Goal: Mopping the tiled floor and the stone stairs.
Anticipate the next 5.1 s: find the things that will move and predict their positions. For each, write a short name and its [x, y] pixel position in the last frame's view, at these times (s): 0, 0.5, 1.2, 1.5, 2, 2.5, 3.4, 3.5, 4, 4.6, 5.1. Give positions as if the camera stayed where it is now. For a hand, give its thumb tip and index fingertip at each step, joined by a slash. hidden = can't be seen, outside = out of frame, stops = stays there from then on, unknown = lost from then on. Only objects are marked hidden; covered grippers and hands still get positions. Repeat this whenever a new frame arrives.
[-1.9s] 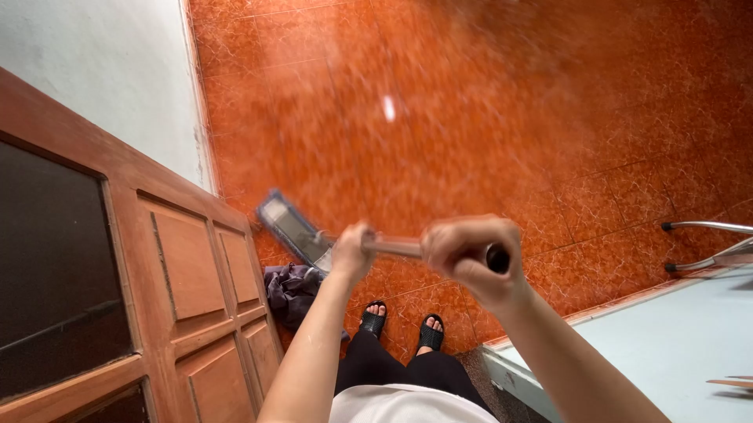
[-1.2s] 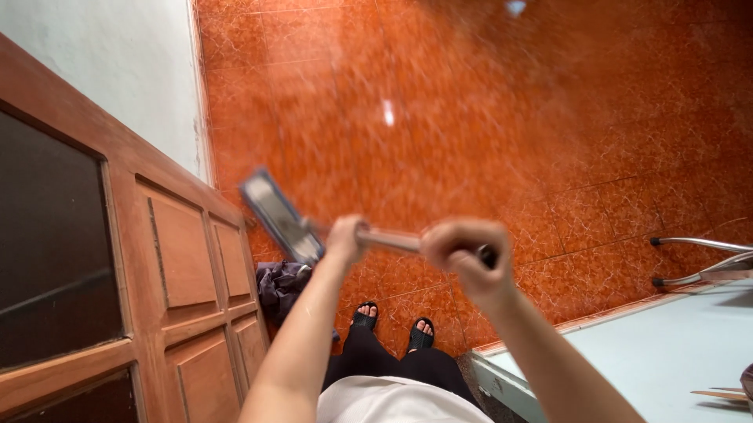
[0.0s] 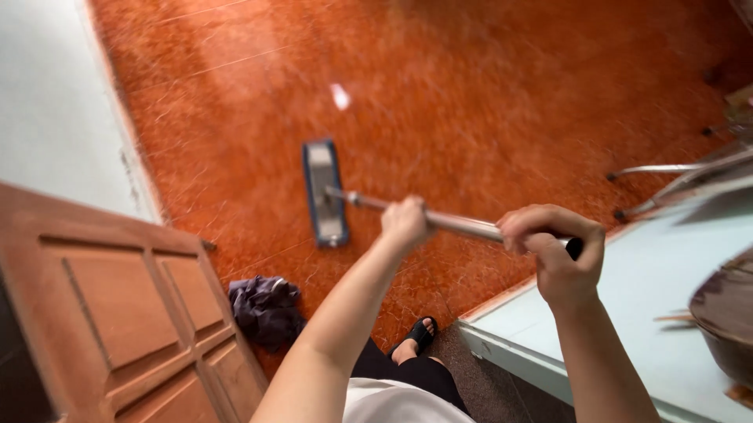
flat mop with blue-edged pad and metal handle: [327, 193] [392, 183] [153, 152] [194, 138] [408, 115] [563, 212] [588, 195] [598, 186] [642, 172] [610, 273] [515, 285]
left hand: [429, 224]/[420, 216] [468, 233]/[462, 233] [246, 192]/[271, 195] [296, 177]/[301, 184] [473, 218]/[472, 219] [557, 280]/[560, 289] [531, 217]/[527, 206] [540, 216]/[535, 199] [539, 249]/[567, 236] [584, 294]/[571, 307] [539, 391]/[540, 391]
right hand: [536, 235]/[515, 239] [562, 265]/[547, 260] [272, 241]/[263, 238] [312, 202]/[307, 205] [492, 248]/[489, 249] [571, 313]/[571, 311] [537, 243]/[536, 239] [553, 251]/[543, 244] [579, 223]/[576, 231] [633, 303]/[638, 292] outside

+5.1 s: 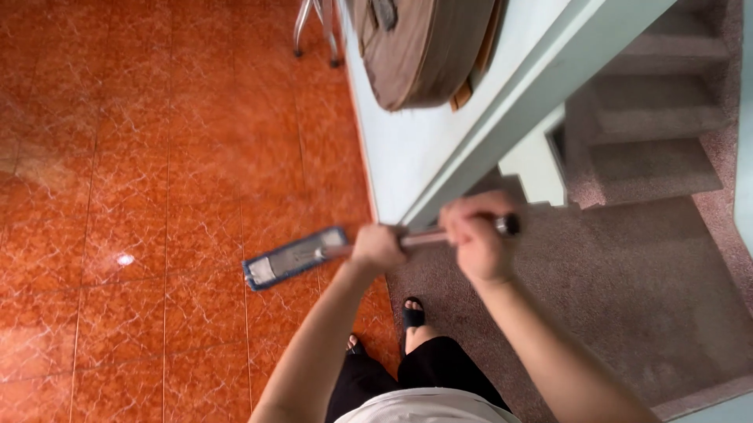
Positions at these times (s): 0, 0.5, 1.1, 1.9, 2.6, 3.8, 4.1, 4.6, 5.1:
flat mop with blue-edged pad and metal handle: [300, 257] [240, 215] [451, 285] [376, 346] [501, 315] [562, 378] [555, 294] [573, 383] outside
left hand: [409, 252]/[412, 248] [318, 262]/[318, 246] [497, 261]/[483, 257] [404, 310]/[399, 312] [514, 276]/[506, 257] [554, 286]/[548, 279] [550, 245]/[544, 236] [555, 288]/[547, 288] [546, 329]/[534, 320]
right hand: [464, 210]/[458, 222] [351, 288]/[349, 296] [637, 232]/[635, 237] [539, 301]/[529, 299] [684, 231]/[688, 243] outside outside outside [708, 288]/[715, 300]

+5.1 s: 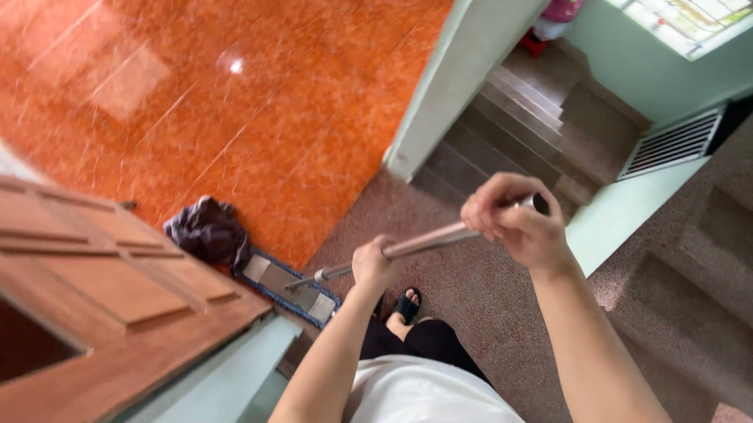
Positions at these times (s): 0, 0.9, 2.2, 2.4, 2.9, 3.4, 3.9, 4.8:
flat mop with blue-edged pad and metal handle: [289, 288] [577, 301] outside outside outside outside outside hidden
left hand: [399, 258]/[398, 246] [596, 334]/[548, 296] outside outside outside outside outside outside
right hand: [499, 215]/[489, 221] outside outside outside outside outside unknown

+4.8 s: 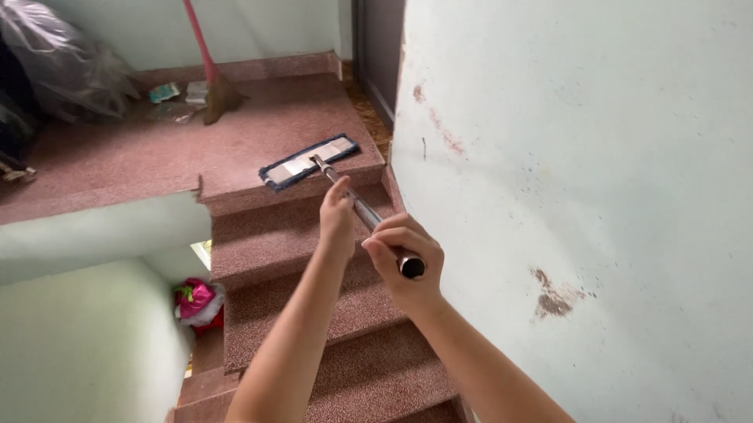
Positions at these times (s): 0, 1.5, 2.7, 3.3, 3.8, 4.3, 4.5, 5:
flat mop with blue-edged pad and metal handle: [312, 161] [255, 24] [301, 21] [319, 36] [332, 62] [243, 68] [193, 70] [216, 58]
left hand: [352, 195]/[346, 177] [244, 130]/[244, 128] [323, 113]/[314, 94] [396, 118]/[398, 89] [481, 126]/[471, 126] [404, 113]/[400, 114] [360, 117]/[353, 115] [348, 106]/[354, 103]
right hand: [369, 244]/[371, 241] [286, 84]/[289, 87] [346, 73]/[352, 81] [392, 82]/[405, 92] [548, 54]/[557, 80] [446, 55]/[445, 58] [387, 65]/[385, 66] [387, 41]/[394, 51]

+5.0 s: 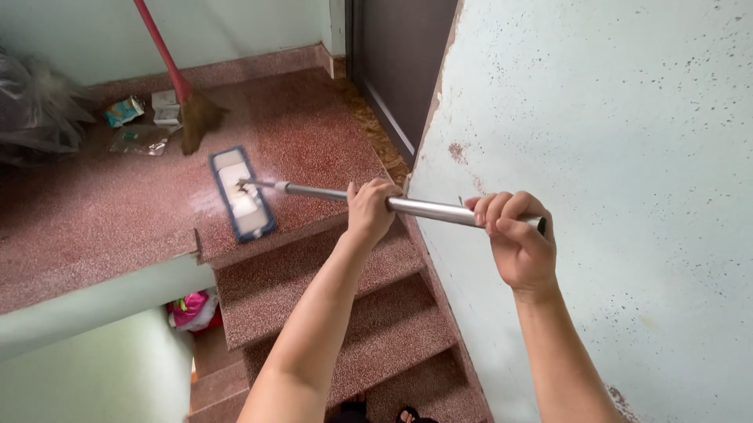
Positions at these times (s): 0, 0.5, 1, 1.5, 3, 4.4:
flat mop with blue-edged pad and metal handle: [242, 190] [329, 148] [245, 195] [239, 206] [311, 272] [313, 237]
left hand: [395, 199]/[400, 193] [438, 209]/[438, 213] [422, 211]/[417, 215] [344, 256]/[327, 215] [401, 283]/[404, 286] [396, 260]/[397, 252]
right hand: [502, 222]/[509, 232] [514, 259]/[518, 272] [571, 210]/[557, 222] [405, 215]/[402, 224] [545, 249]/[536, 278] [432, 261]/[444, 276]

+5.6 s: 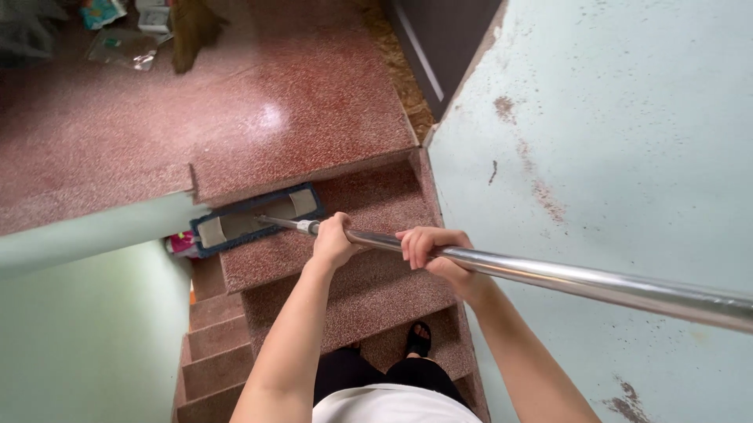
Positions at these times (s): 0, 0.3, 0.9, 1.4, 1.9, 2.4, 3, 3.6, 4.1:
flat mop with blue-edged pad and metal handle: [259, 219] [354, 194] [324, 206] [248, 232] [383, 236] [347, 246] [232, 234] [390, 188] [359, 238]
left hand: [363, 244]/[349, 223] [434, 222]/[434, 212] [422, 233]/[419, 234] [337, 255]/[330, 229] [466, 256]/[473, 255] [448, 273]/[444, 280] [332, 255]/[337, 254] [451, 245]/[453, 240] [460, 276]/[460, 285]
right hand: [431, 266]/[425, 268] [524, 267]/[513, 266] [523, 266]/[512, 264] [409, 289]/[403, 290] [599, 297]/[589, 301] [610, 305]/[592, 300] [409, 282]/[405, 285] [545, 297]/[539, 304] [641, 313]/[629, 322]

